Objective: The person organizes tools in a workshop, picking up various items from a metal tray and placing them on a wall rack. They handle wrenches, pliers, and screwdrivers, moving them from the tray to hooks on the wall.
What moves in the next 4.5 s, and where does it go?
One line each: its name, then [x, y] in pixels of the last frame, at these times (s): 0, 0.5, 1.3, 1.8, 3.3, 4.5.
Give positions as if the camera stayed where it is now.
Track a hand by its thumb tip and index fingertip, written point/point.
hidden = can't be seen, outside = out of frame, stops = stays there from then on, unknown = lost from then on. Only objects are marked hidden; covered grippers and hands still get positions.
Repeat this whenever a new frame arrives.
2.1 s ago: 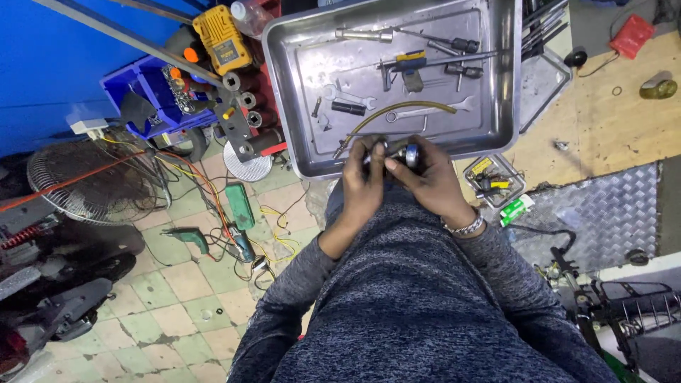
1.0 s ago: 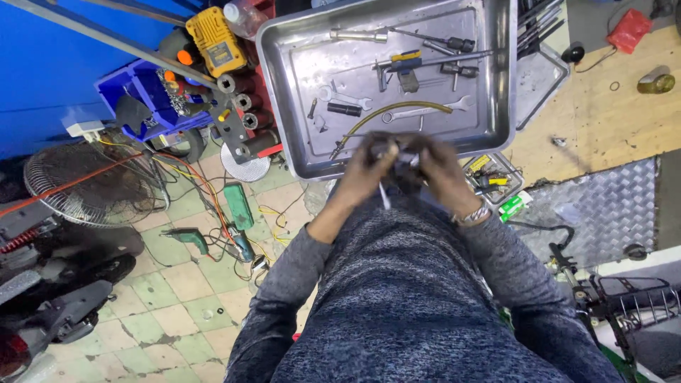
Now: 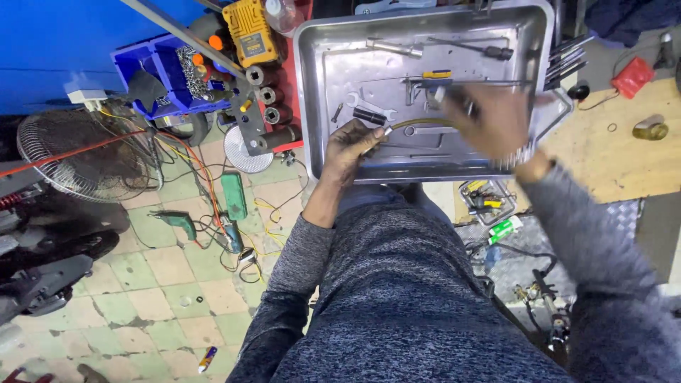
chrome ratchet wrench: [445, 186] [461, 194] [405, 244] [308, 190] [243, 123] [243, 131]
left hand: [385, 131]/[379, 133] [433, 172]/[442, 156] [386, 253]/[387, 246] [294, 192]/[296, 193] [236, 133]/[237, 134] [247, 159]/[242, 157]
right hand: [446, 103]/[454, 97] [453, 201]/[455, 193] [415, 257]/[414, 249] [341, 213]/[343, 203] [283, 202]/[282, 186] [385, 113]/[391, 97]

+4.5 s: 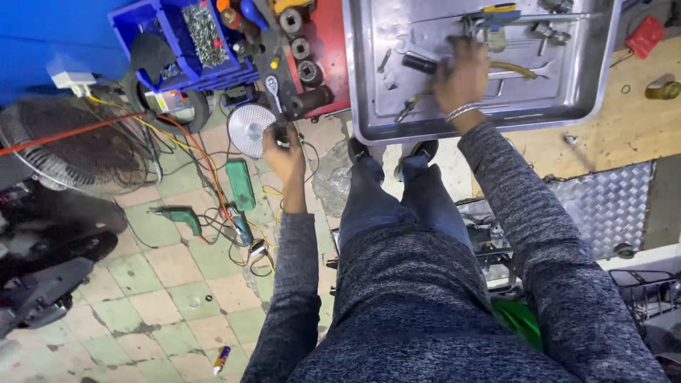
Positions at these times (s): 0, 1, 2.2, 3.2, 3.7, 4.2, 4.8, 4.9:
yellow-handled screwdriver: [496, 10] [352, 99] [279, 91] [280, 83] [288, 95] stops
black socket with long shaft: outside outside outside outside outside outside [410, 87] [360, 128]
left hand: [289, 124]/[283, 122] [343, 123]/[338, 117] [282, 93]/[273, 91] [292, 80]/[277, 81] [298, 93]/[279, 88] [353, 86]/[350, 74] [398, 113]/[390, 102] [350, 135]/[346, 131]
right hand: [446, 60]/[454, 40] [368, 55]/[379, 49] [334, 127]/[332, 118] [376, 127]/[373, 122] [375, 125]/[373, 119] outside [411, 82]/[416, 68] [365, 119]/[365, 101]

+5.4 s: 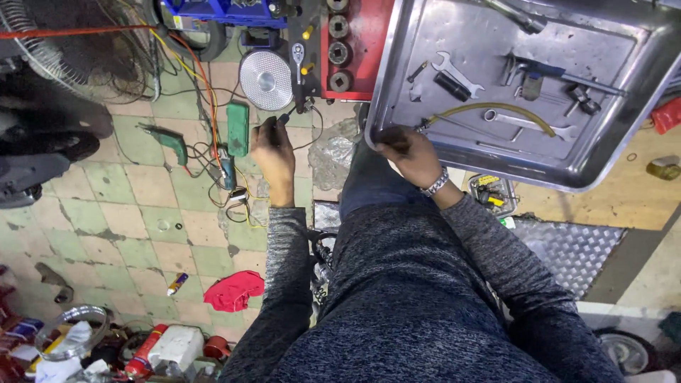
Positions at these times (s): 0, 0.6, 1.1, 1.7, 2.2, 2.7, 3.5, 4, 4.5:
black socket with long shaft: [279, 121] [307, 96] hidden hidden hidden hidden hidden hidden hidden
long combination wrench: [529, 124] [529, 124] [528, 122] [545, 182] [515, 183] [542, 189] [533, 147] [530, 170] [583, 227]
silver tubular socket wrench: [517, 15] [517, 15] [517, 15] [517, 8] [522, 169] [563, 173] hidden hidden [630, 219]
hex key set in blue holder: [541, 69] [541, 69] [541, 69] [541, 69] [543, 72] [507, 32] [497, 116] [541, 123] [601, 191]
loose silver hex key: [499, 137] [499, 137] [499, 137] [499, 137] [499, 137] [499, 137] [482, 133] [471, 130] hidden
left hand: [278, 120]/[274, 117] [321, 99]/[309, 91] [449, 96]/[449, 85] [480, 29]/outside [546, 108]/[549, 82] [525, 48]/[517, 22] [504, 108]/[495, 114] [486, 131]/[478, 121] [489, 137]/[494, 130]
right hand: [375, 147]/[377, 138] [488, 141]/[496, 131] [497, 130]/[510, 110] [579, 144]/[567, 143] [566, 149]/[545, 163] [561, 145]/[553, 150] [523, 105]/[527, 117] [587, 120]/[573, 125] [646, 187]/[618, 185]

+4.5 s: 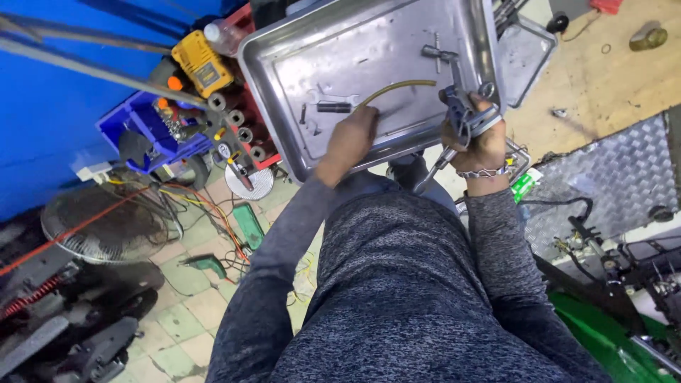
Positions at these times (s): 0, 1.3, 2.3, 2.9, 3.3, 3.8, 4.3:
long combination wrench: [449, 151] [430, 160] [431, 159] [440, 153] [448, 143] [448, 133] [477, 131]
silver tubular socket wrench: [481, 121] [452, 139] [456, 135] [465, 134] [472, 127] [471, 126] [511, 112]
hex key set in blue holder: [460, 112] [423, 120] [421, 117] [421, 121] [426, 113] [422, 115] [467, 95]
left hand: [379, 122]/[379, 115] [405, 163]/[406, 141] [422, 144]/[411, 113] [400, 138]/[401, 132] [414, 157]/[398, 106] [407, 128]/[399, 113] [376, 102]/[374, 92]
right hand: [474, 89]/[454, 102] [437, 105]/[426, 118] [431, 102]/[434, 115] [448, 101]/[443, 115] [454, 100]/[452, 110] [434, 114]/[440, 122] [487, 97]/[486, 104]

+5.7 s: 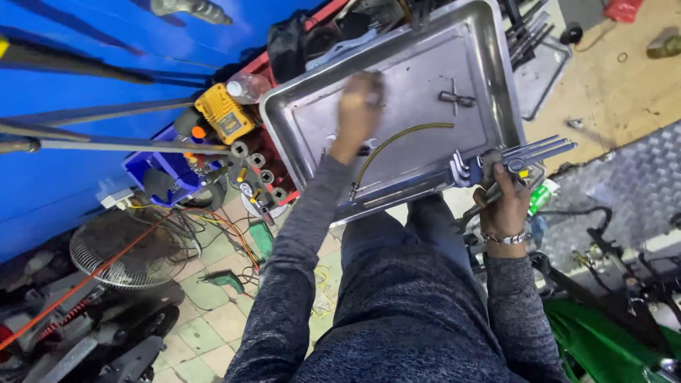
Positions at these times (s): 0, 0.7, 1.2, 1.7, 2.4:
long combination wrench: [487, 199] [527, 230] [537, 303] [591, 322] [619, 298]
hex key set in blue holder: [481, 167] [526, 200] [539, 278] [590, 300] [609, 277]
T-handle tap wrench: [455, 99] [441, 105] [494, 223] [581, 211] [584, 223]
left hand: [380, 88]/[376, 77] [445, 119]/[436, 111] [497, 229]/[486, 225] [575, 220]/[569, 212] [585, 232]/[579, 217]
right hand: [497, 165]/[498, 174] [545, 199]/[544, 203] [556, 283]/[548, 285] [605, 306]/[597, 311] [630, 274]/[623, 279]

